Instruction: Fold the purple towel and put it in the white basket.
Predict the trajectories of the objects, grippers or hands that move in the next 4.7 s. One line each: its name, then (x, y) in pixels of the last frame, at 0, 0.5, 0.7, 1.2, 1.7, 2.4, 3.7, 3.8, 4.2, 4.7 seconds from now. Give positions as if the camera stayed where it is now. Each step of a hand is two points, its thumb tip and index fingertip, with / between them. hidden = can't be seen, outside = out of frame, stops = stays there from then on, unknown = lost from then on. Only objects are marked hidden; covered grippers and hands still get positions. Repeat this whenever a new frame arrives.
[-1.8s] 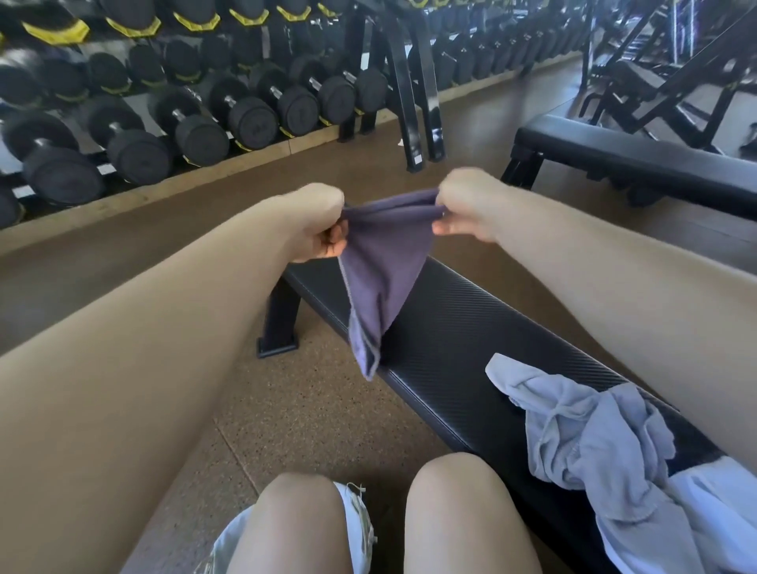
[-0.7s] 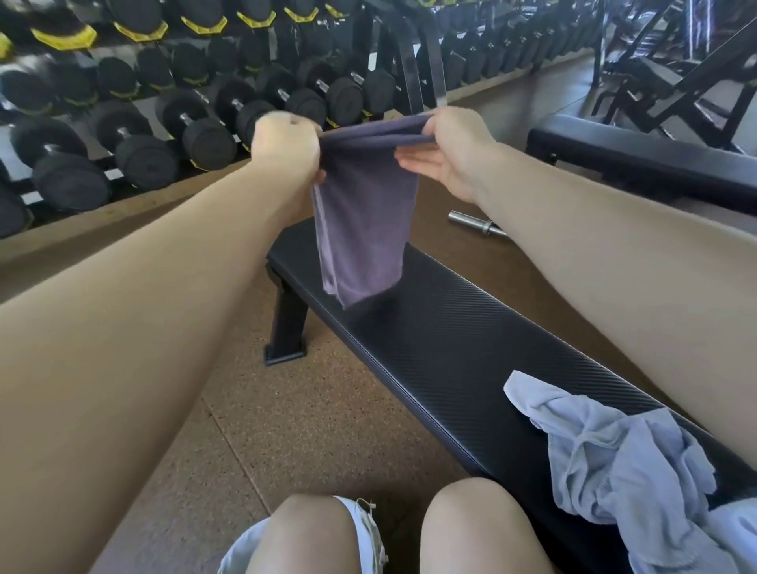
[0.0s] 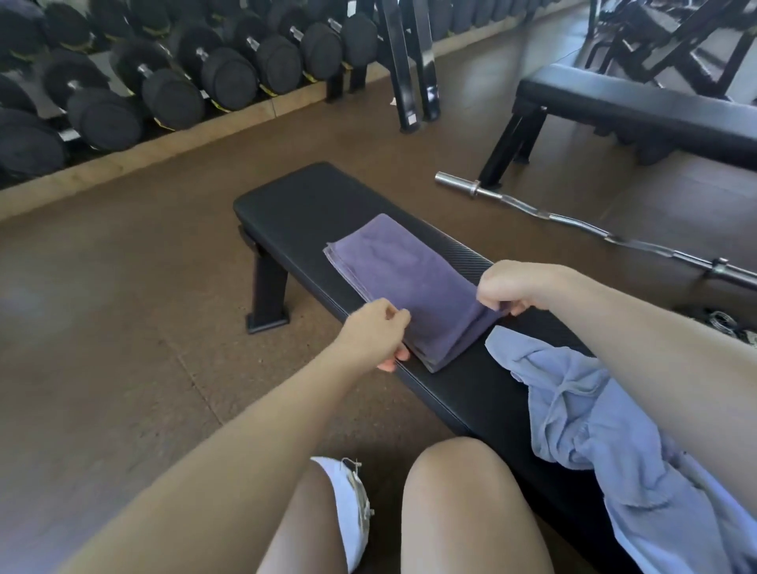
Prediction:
purple towel: (414, 288) (401, 279) (405, 285) (414, 278) (410, 274) (402, 268) (401, 259) (398, 261) (391, 261) (392, 253)
left hand: (401, 313)/(399, 327) (381, 290)/(372, 262) (382, 290)/(359, 257) (466, 380)/(428, 329) (446, 338)/(433, 337) (390, 285)/(386, 313) (397, 290)/(400, 285) (382, 283)/(387, 276) (375, 272)/(366, 273) (392, 302)/(390, 282)
right hand: (499, 305)/(492, 303) (413, 295)/(410, 272) (428, 289)/(432, 264) (470, 302)/(481, 278) (488, 285)/(471, 274) (451, 262)/(470, 267) (467, 290)/(450, 264) (450, 270)/(446, 255) (440, 256)/(445, 254) (449, 287)/(425, 256)

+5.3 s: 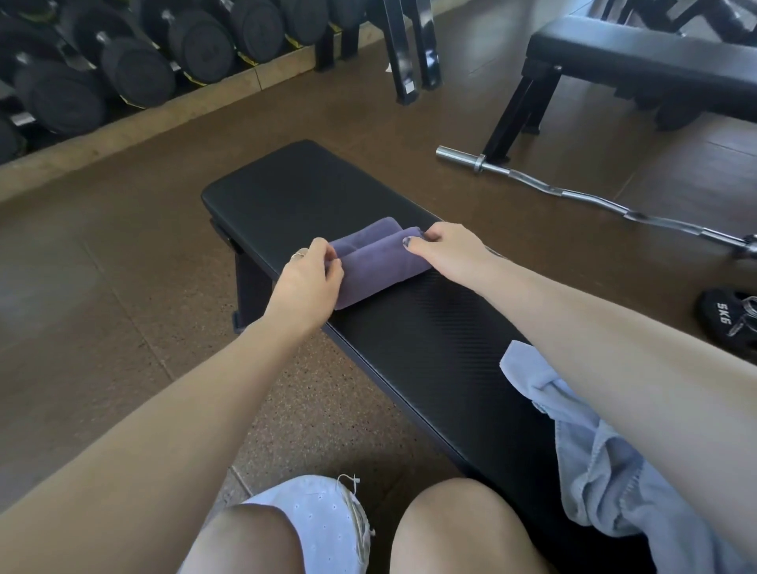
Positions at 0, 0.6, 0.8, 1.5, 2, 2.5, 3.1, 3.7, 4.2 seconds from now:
purple towel: (373, 260) (376, 251) (364, 244) (346, 287) (289, 450) outside (316, 534) (336, 509) (344, 497)
left hand: (332, 259)/(330, 262) (346, 291)/(353, 258) (330, 255)/(333, 244) (313, 288)/(303, 266) (292, 350)/(296, 348) (269, 475)/(266, 448) (316, 502)/(321, 481) (329, 499)/(329, 481) (326, 516)/(331, 490)
right hand: (408, 236)/(418, 246) (419, 271)/(397, 240) (393, 248)/(393, 231) (378, 265)/(395, 268) (361, 364)/(358, 353) (310, 524)/(299, 531) (337, 550)/(349, 522) (338, 555)/(334, 514) (340, 534)/(347, 511)

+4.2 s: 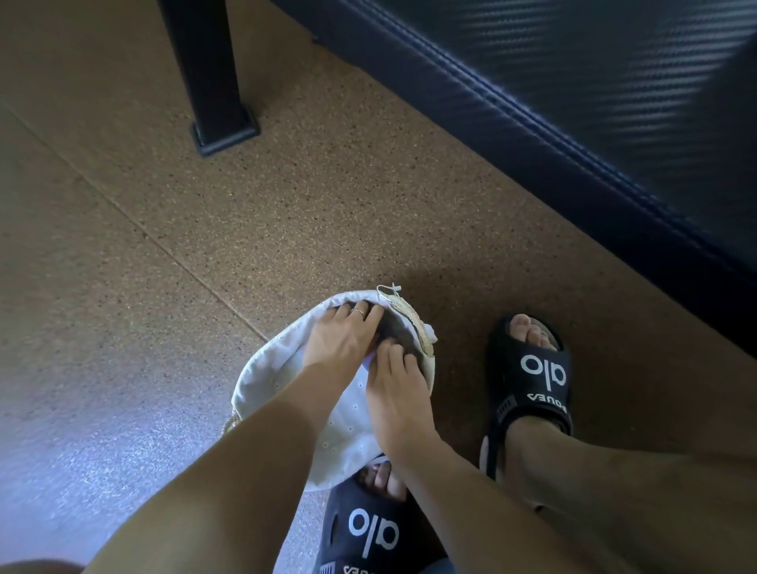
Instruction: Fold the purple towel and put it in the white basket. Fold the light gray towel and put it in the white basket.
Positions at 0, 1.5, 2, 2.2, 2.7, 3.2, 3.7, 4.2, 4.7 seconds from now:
left hand: (361, 355)/(363, 329) outside outside unknown
right hand: (383, 372)/(385, 349) outside outside unknown

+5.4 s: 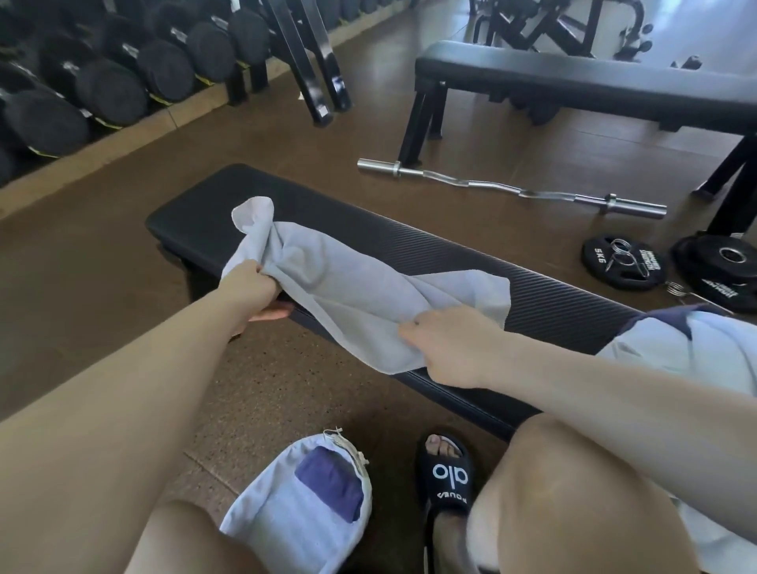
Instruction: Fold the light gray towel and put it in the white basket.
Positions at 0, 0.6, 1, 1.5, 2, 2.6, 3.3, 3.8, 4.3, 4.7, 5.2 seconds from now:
light gray towel: (361, 296) (419, 159) (385, 270) (381, 294) (381, 306) (394, 304) (390, 303) (390, 307) (382, 301) (381, 302) (375, 302)
left hand: (276, 287)/(283, 278) (254, 88)/(254, 74) (249, 271)/(243, 266) (220, 283)/(233, 274) (239, 249)/(224, 245) (301, 224)/(280, 222) (297, 215)/(289, 187) (271, 231)/(262, 220) (226, 231)/(218, 234) (221, 249)/(194, 236) (344, 248)/(339, 227)
right hand: (422, 348)/(409, 339) (578, 114)/(573, 126) (459, 342)/(463, 349) (384, 368)/(426, 371) (370, 284)/(367, 256) (364, 273)/(365, 245) stops

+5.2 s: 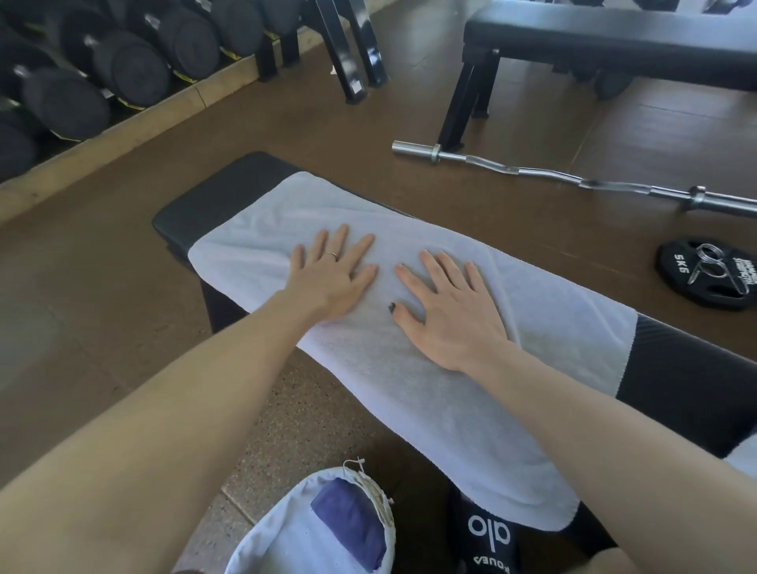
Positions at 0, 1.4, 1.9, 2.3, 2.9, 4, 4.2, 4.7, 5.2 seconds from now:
light gray towel: (408, 331) (380, 322) (372, 324) (406, 334) (403, 327) (477, 353) (487, 379) (494, 346) (474, 348)
left hand: (372, 263)/(368, 234) (328, 248)/(314, 218) (330, 248)/(305, 217) (318, 252)/(274, 225) (236, 270)/(231, 290) (513, 472)/(533, 389) (436, 387)/(432, 370) (409, 383)/(382, 351) (504, 482)/(476, 443)
right hand: (398, 300)/(400, 259) (330, 205)/(322, 194) (329, 190)/(331, 181) (391, 230)/(393, 210) (386, 315)/(380, 279) (481, 299)/(495, 273) (432, 333)/(436, 310) (610, 293)/(597, 283) (588, 350)/(581, 333)

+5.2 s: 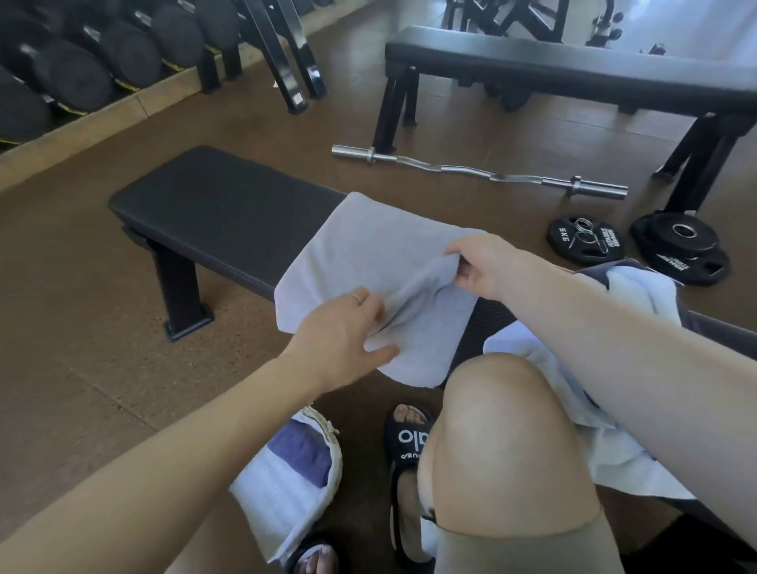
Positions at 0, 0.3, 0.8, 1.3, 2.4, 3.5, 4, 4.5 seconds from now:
left hand: (391, 341)/(372, 319) (362, 342)/(361, 339) (360, 357)/(359, 354) (367, 378)/(346, 373) (401, 358)/(406, 353) (417, 366)/(423, 370) (423, 373)/(424, 379) (395, 378)/(407, 376)
right hand: (446, 258)/(441, 247) (460, 263)/(448, 248) (477, 266)/(483, 265) (473, 258)/(493, 256) (502, 248)/(494, 251) (485, 258)/(489, 267) (471, 293)/(484, 285) (503, 273)/(497, 278)

